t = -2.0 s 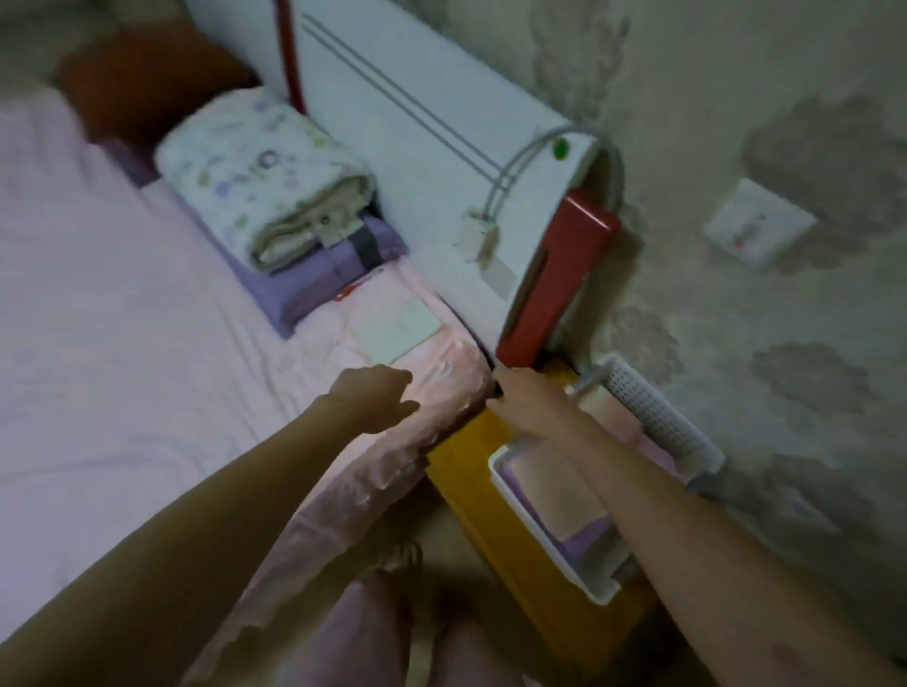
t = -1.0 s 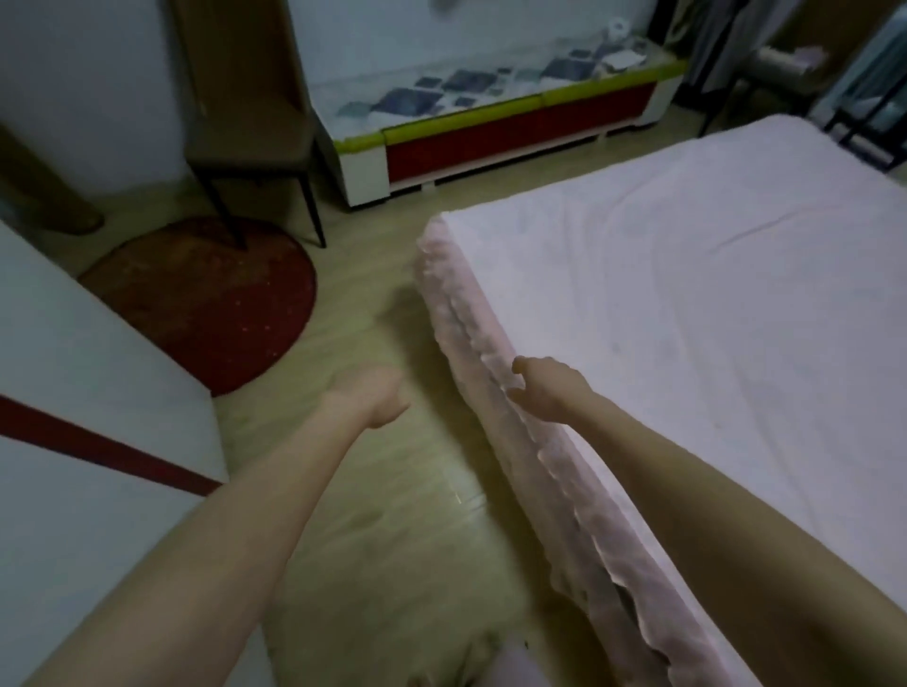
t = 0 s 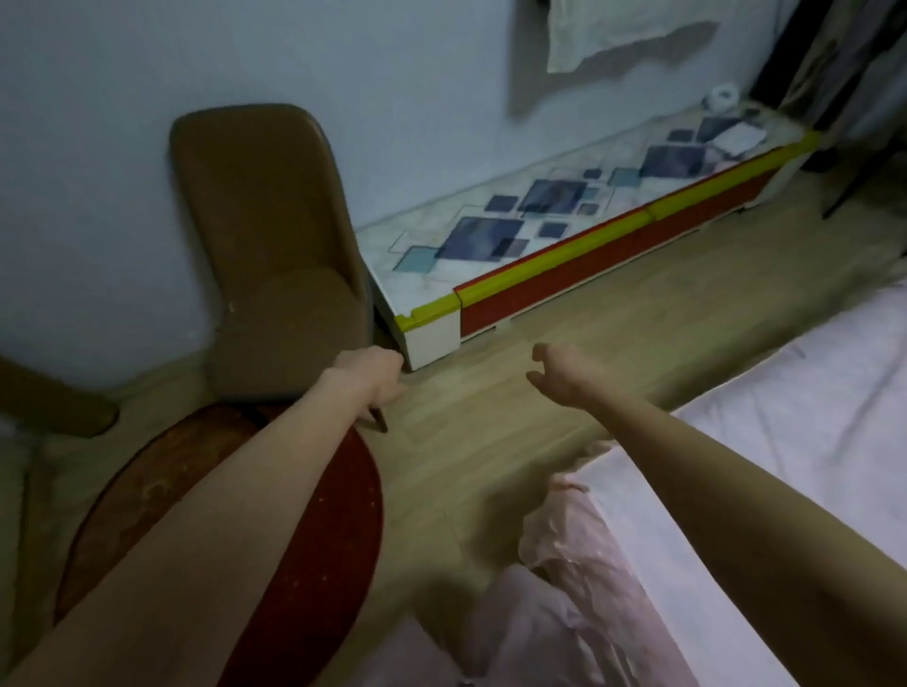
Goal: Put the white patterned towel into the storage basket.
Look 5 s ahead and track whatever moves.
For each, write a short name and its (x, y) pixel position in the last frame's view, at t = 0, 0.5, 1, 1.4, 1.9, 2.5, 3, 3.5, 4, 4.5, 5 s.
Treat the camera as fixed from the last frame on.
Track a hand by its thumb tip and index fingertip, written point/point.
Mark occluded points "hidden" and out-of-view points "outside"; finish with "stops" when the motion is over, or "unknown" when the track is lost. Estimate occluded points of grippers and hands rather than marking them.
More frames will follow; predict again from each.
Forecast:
white patterned towel with pink trim: (737, 139) (737, 139) (737, 139) (737, 139) (737, 139) (737, 139) (737, 143) (754, 119) (763, 65) (728, 110) (625, 214)
left hand: (408, 383)/(394, 376) (525, 191)/(518, 185) (674, 116)/(671, 118) (771, 97)/(761, 103) (792, 82)/(781, 86) (757, 114)/(739, 121) (721, 146)/(710, 158) (738, 114)/(736, 120) (754, 63)/(753, 65) (737, 110)/(727, 127) (668, 234)/(653, 258)
right hand: (526, 370)/(537, 358) (607, 223)/(615, 225) (744, 139)/(752, 147) (832, 109)/(838, 116) (843, 80)/(845, 85) (788, 95)/(787, 99) (747, 130)/(755, 125) (758, 113)/(755, 113) (750, 48)/(746, 56) (698, 74)/(695, 90) (577, 170)/(569, 188)

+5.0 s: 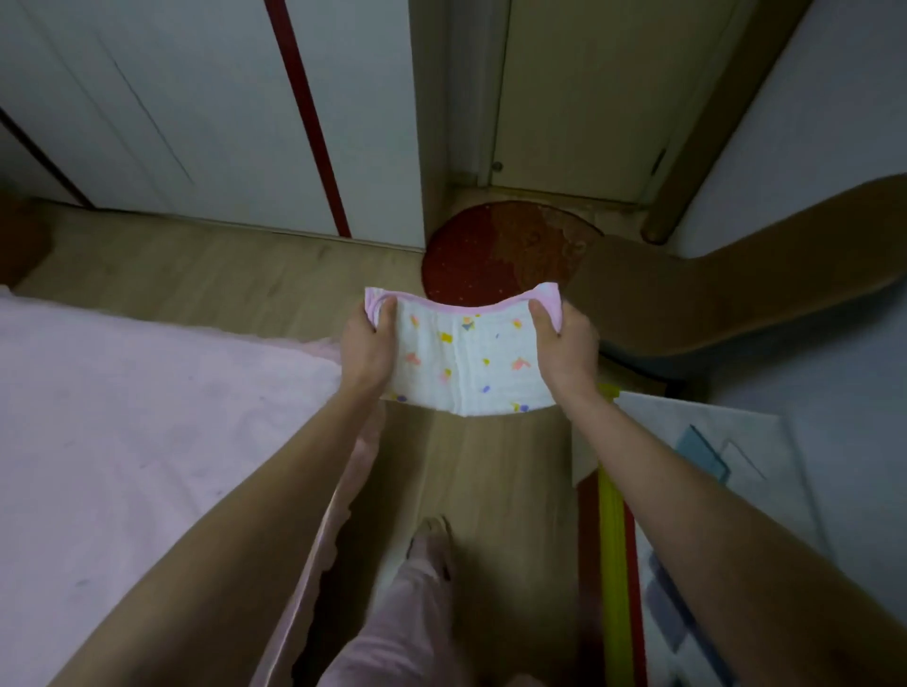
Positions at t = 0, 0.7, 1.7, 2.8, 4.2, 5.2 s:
white patterned towel with pink trim: (463, 357) (361, 116) (15, 35) outside outside outside
left hand: (388, 299)/(389, 305) (311, 85)/(313, 97) outside outside outside outside
right hand: (536, 301)/(533, 316) (386, 65)/(393, 84) outside/(30, 1) outside outside outside

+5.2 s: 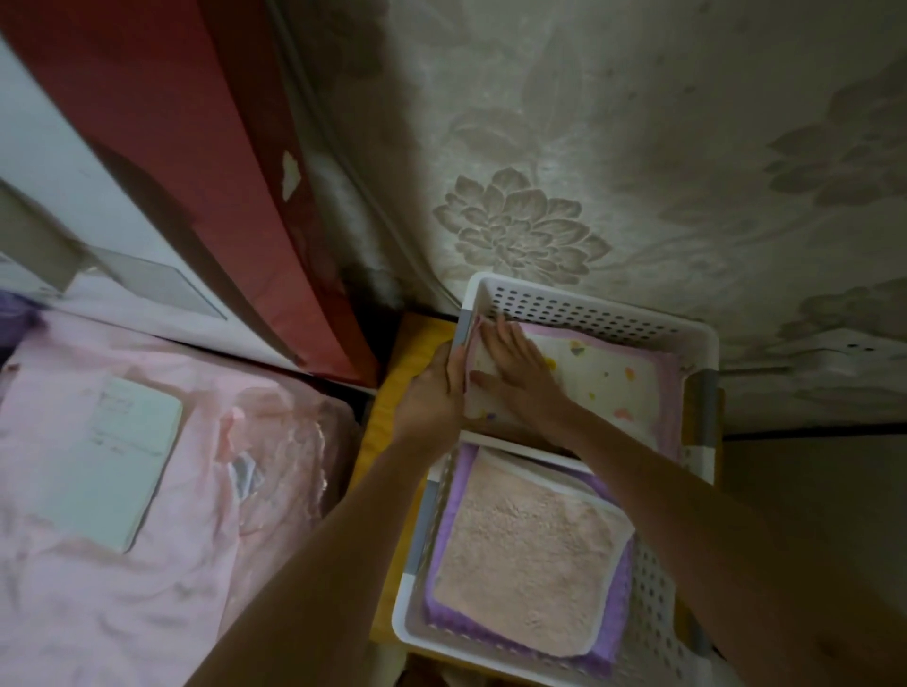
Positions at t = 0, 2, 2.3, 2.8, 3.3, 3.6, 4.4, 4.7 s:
white patterned towel with pink trim: (575, 385) (578, 395) (562, 391) (613, 393) hidden hidden hidden hidden
left hand: (456, 359)/(457, 341) (552, 411)/(528, 372) (519, 417)/(473, 350) (408, 548)/(366, 489) unknown
right hand: (465, 370)/(485, 321) (578, 381)/(600, 345) (515, 429)/(541, 343) (522, 446)/(522, 376) unknown

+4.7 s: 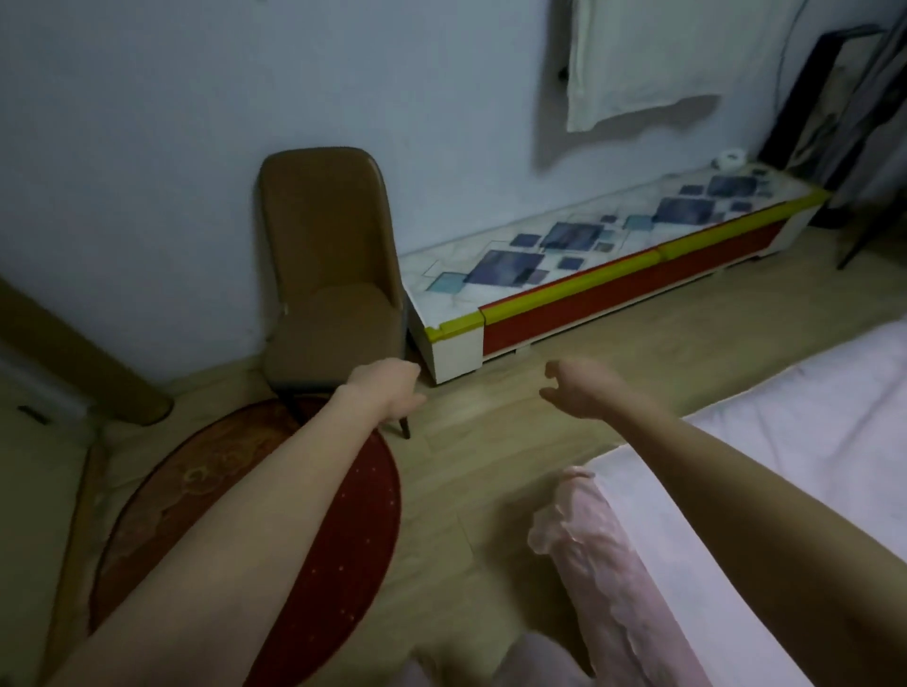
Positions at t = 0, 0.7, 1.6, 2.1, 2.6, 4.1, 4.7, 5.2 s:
left hand: (426, 392)/(415, 383) (612, 190)/(606, 187) (852, 143)/(848, 148) outside outside outside outside outside
right hand: (540, 389)/(550, 376) (663, 224)/(672, 228) (903, 171)/outside outside outside outside outside outside

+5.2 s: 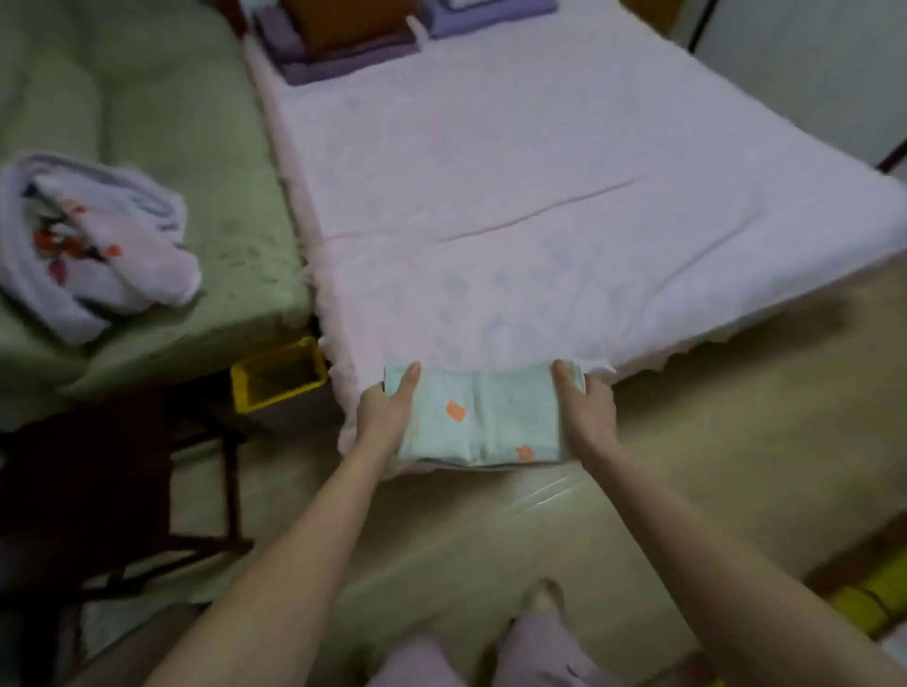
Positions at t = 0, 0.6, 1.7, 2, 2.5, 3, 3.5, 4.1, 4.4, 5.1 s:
pale green towel with orange prints: (482, 415) (886, 309) outside outside outside outside outside outside outside outside
left hand: (421, 362)/(417, 385) (894, 229)/(854, 266) outside outside outside outside outside outside outside outside
right hand: (558, 363)/(551, 382) outside outside outside outside outside outside outside outside outside

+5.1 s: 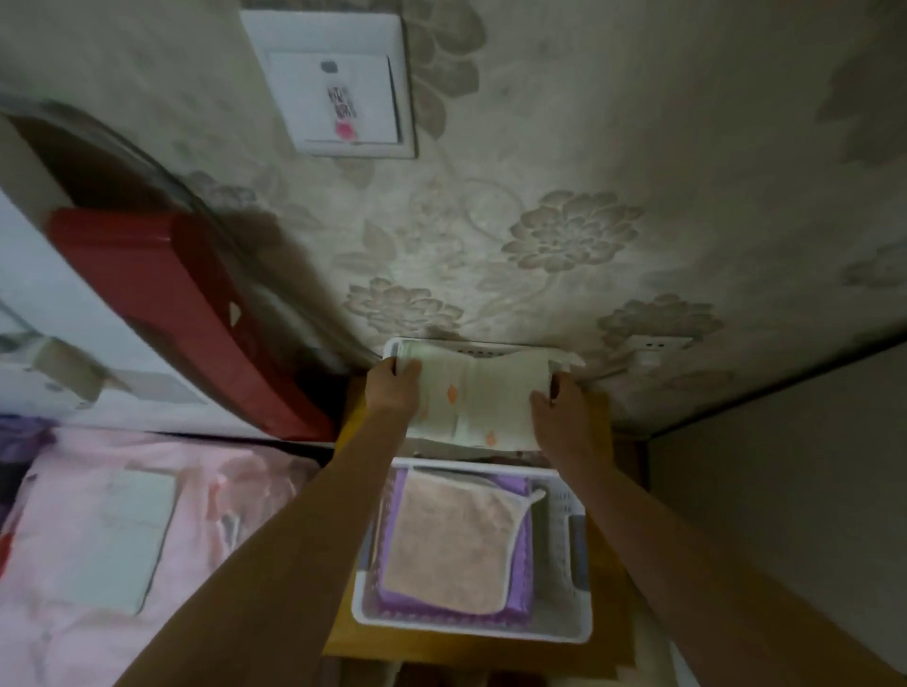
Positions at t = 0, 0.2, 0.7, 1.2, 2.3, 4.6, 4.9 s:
left hand: (415, 361)/(411, 372) (411, 363)/(409, 373) (374, 371)/(377, 374) (378, 392)/(398, 399) (445, 408)/(418, 376) (375, 414)/(384, 419) (281, 524)/(282, 518)
right hand: (535, 392)/(544, 379) (531, 388)/(537, 387) (457, 397)/(466, 362) (394, 419)/(404, 367) (461, 413)/(486, 364) (470, 428)/(513, 381) (401, 463)/(419, 429)

